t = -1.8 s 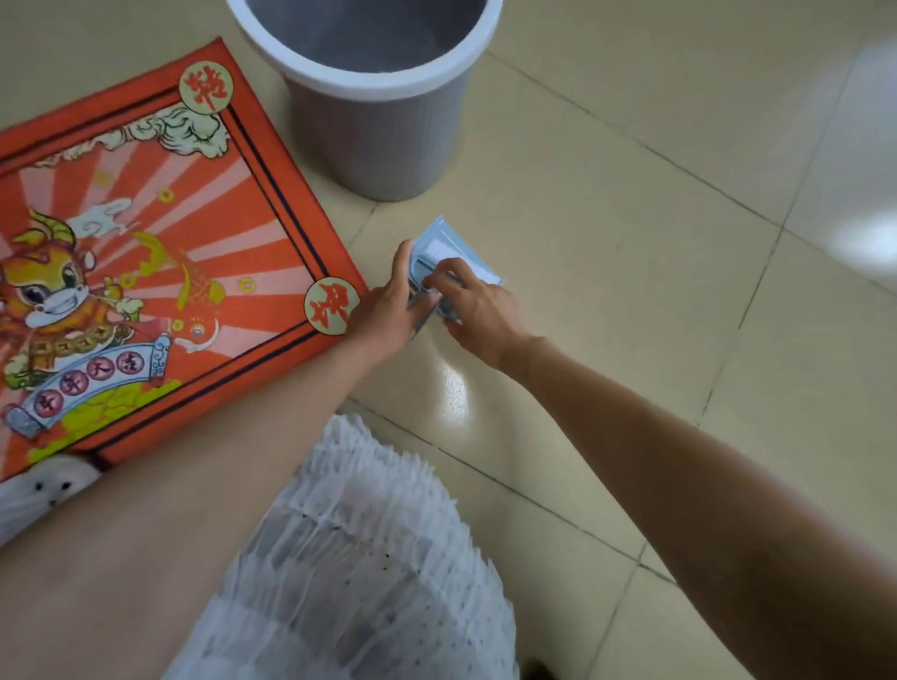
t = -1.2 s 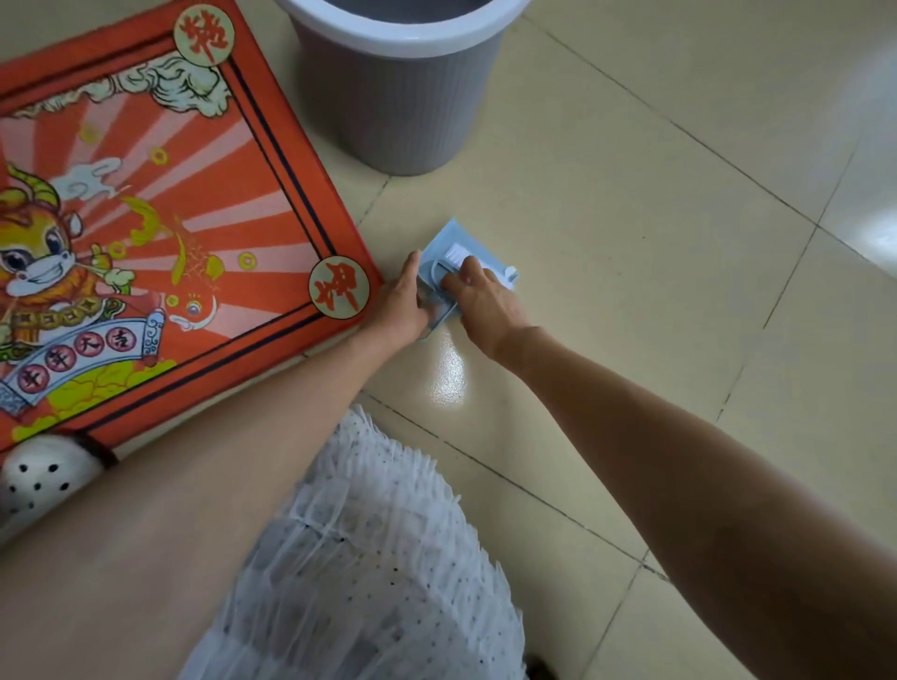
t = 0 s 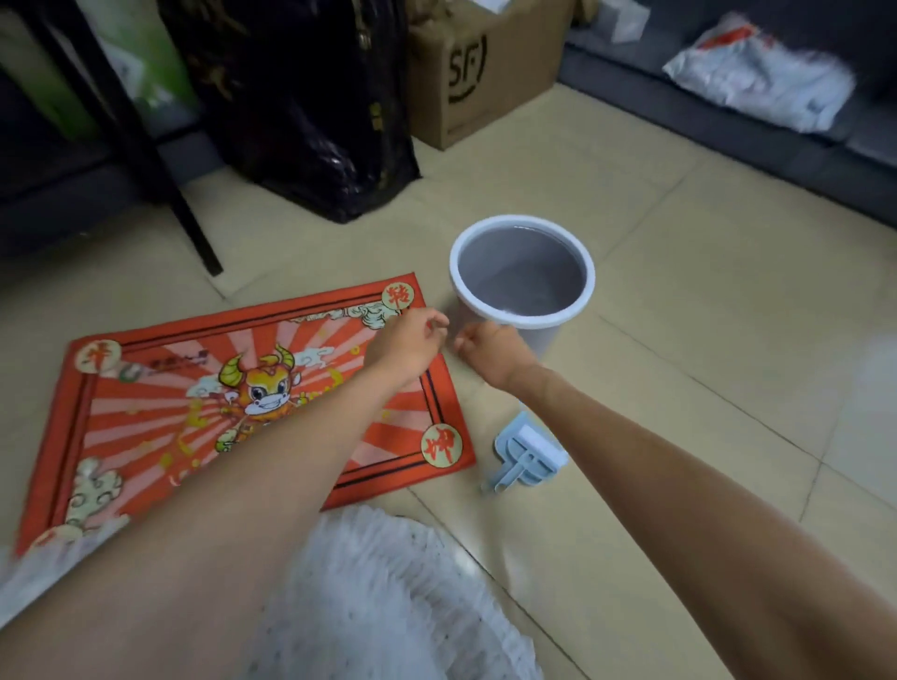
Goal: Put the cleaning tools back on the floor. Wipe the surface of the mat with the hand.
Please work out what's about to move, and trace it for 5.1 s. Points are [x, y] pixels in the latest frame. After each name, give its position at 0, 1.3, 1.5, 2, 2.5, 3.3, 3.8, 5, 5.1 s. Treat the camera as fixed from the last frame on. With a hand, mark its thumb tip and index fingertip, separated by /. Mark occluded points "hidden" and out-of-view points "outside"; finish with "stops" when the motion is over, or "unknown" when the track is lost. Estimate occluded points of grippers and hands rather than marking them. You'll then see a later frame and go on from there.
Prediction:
red mat with cartoon ox: [266, 404] [266, 404] [266, 404] [266, 404] [266, 404] [278, 400] [271, 399] [172, 447] [166, 450]
left hand: [440, 332]/[450, 328] outside outside [34, 390]/[58, 384] [65, 434]/[84, 426] [63, 467]/[52, 458] [53, 466]/[41, 449] outside outside
right hand: [460, 339]/[462, 349] outside [22, 324]/[43, 340] [101, 373]/[114, 384] [121, 413]/[121, 414] [120, 464]/[93, 428] [116, 472]/[82, 427] outside outside

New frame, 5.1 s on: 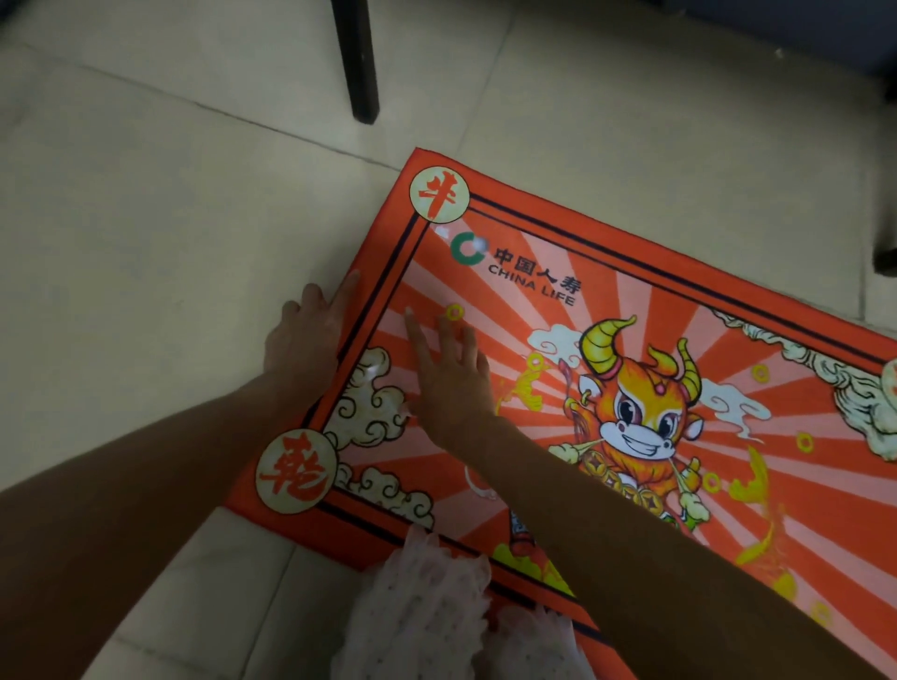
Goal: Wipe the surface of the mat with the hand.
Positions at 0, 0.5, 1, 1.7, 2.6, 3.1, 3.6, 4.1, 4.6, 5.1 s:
red mat with cartoon ox: [636, 440] [613, 419] [606, 419] [589, 400] [563, 413] [561, 414] [567, 408] [571, 405] [589, 413] [609, 408]
left hand: [346, 332]/[351, 267] [311, 336]/[317, 263] [317, 320]/[311, 251] [303, 309]/[291, 236] [558, 336]/[563, 297] [573, 337]/[576, 291] [575, 328]/[578, 281] [578, 321]/[581, 275] [584, 331]/[584, 286] [444, 231]/[435, 193]
right hand: [403, 397]/[416, 307] [376, 390]/[379, 300] [369, 363]/[390, 286] [355, 341]/[372, 269] [616, 273]/[655, 239] [621, 269]/[661, 238] [621, 253]/[659, 223] [622, 247]/[659, 216] [625, 253]/[662, 220] [503, 221]/[513, 181]

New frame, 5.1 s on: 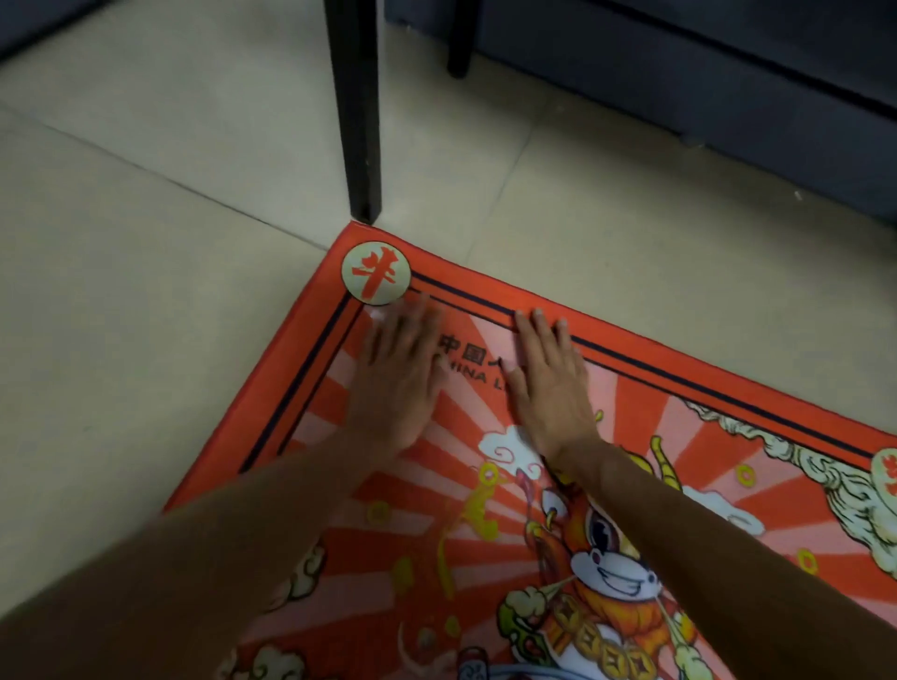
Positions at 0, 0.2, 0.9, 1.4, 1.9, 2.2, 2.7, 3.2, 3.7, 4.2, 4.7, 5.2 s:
left hand: [438, 358]/[432, 311] [387, 297]/[367, 265] [386, 280]/[384, 239] [387, 274]/[386, 234] [387, 273]/[387, 233] [387, 272]/[387, 233] [391, 272]/[381, 228] [383, 266]/[378, 226] [377, 266]/[377, 227] [367, 297]/[366, 251] [354, 317]/[355, 273] [331, 359]/[330, 309]
right hand: [509, 357]/[523, 310] [411, 328]/[418, 279] [390, 290]/[403, 245] [389, 287]/[404, 243] [389, 286]/[404, 243] [389, 286]/[404, 244] [388, 288]/[403, 244] [389, 290]/[404, 245] [391, 291]/[403, 246] [392, 290]/[403, 243] [371, 342]/[398, 296] [360, 385]/[395, 337]

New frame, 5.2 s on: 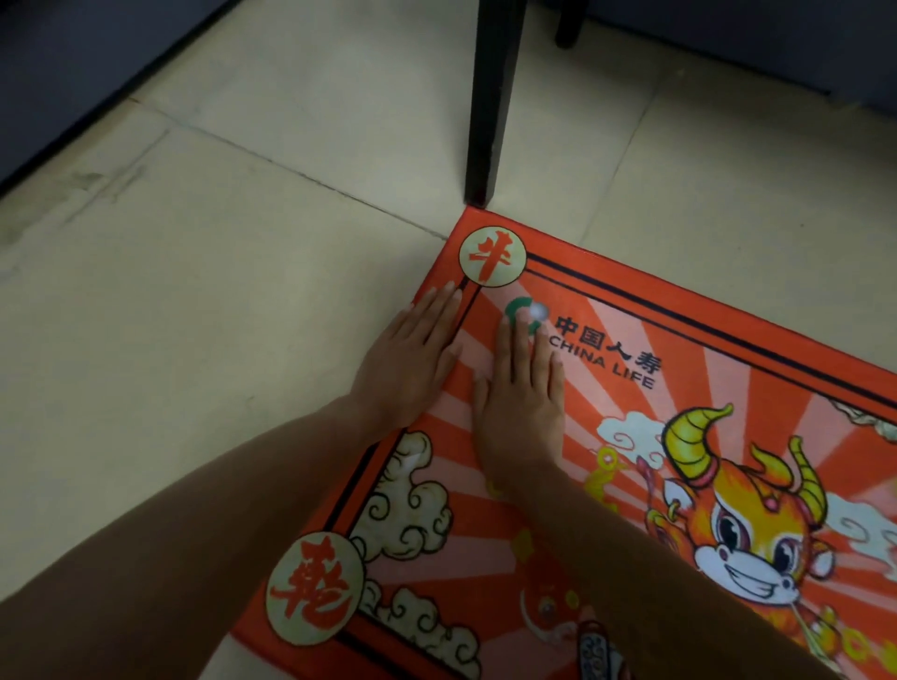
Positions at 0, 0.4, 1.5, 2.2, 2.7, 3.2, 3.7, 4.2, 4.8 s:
left hand: [454, 344]/[451, 295] [427, 418]/[421, 363] [363, 554]/[359, 482] [366, 557]/[364, 497] [363, 554]/[361, 497] [358, 549]/[358, 482] stops
right hand: [483, 370]/[516, 324] [487, 367]/[518, 318] [412, 489]/[443, 424] [324, 483]/[346, 416] [322, 484]/[337, 421] [348, 502]/[362, 431] [366, 537]/[381, 460] stops

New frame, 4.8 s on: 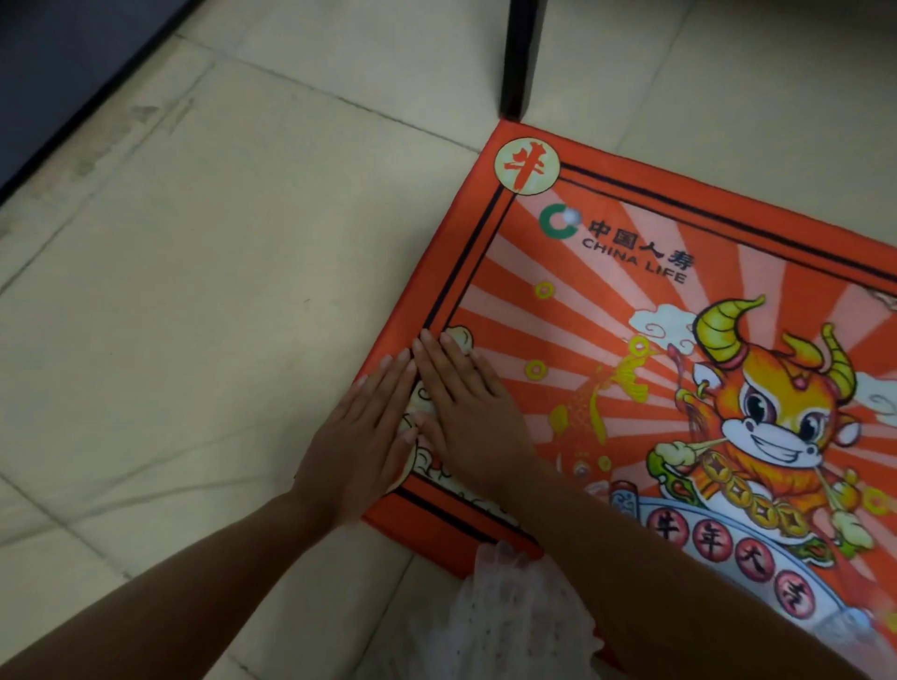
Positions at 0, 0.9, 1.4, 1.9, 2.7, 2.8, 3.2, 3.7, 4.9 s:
left hand: [412, 423]/[407, 367] [554, 413]/[550, 350] [862, 425]/[865, 370] outside outside outside outside outside outside
right hand: [415, 406]/[426, 347] [612, 464]/[629, 401] [896, 449]/outside outside outside outside outside outside outside

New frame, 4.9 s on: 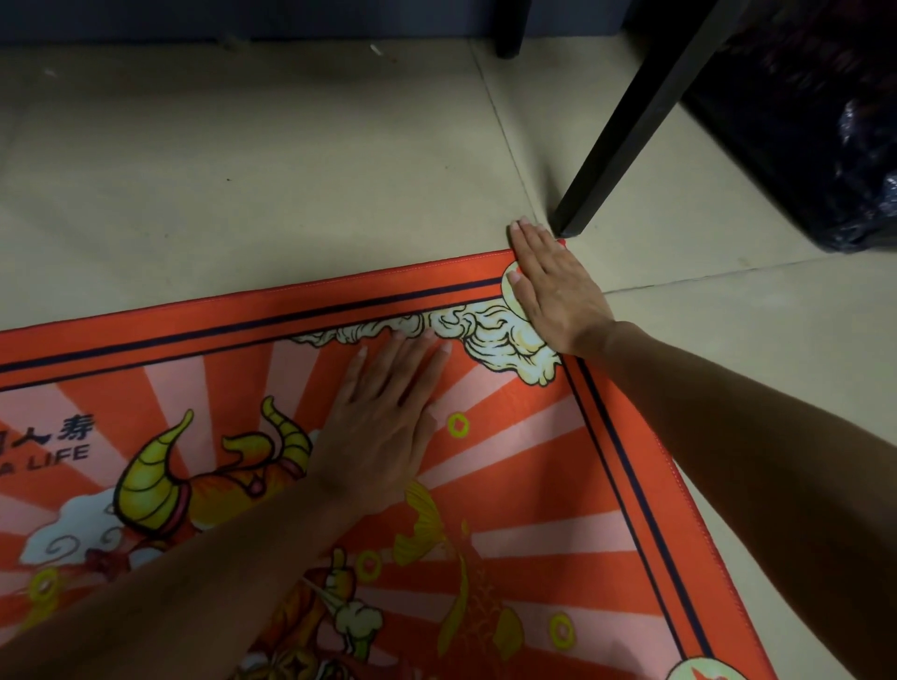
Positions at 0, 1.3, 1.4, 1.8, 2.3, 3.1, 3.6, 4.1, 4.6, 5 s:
left hand: [431, 407]/[438, 345] [429, 407]/[438, 345] [430, 408]/[438, 348] [542, 443]/[528, 380] [535, 440]/[528, 380] [532, 345]/[536, 334] [542, 298]/[548, 265] [522, 286]/[526, 247] [528, 283]/[531, 243] [529, 282]/[531, 239]
right hand: [515, 270]/[520, 225] [544, 333]/[549, 282] [551, 348]/[557, 298] [553, 346]/[556, 296] [592, 461]/[597, 400] [556, 351]/[566, 300] [555, 338]/[563, 288] [552, 287]/[562, 245] stops

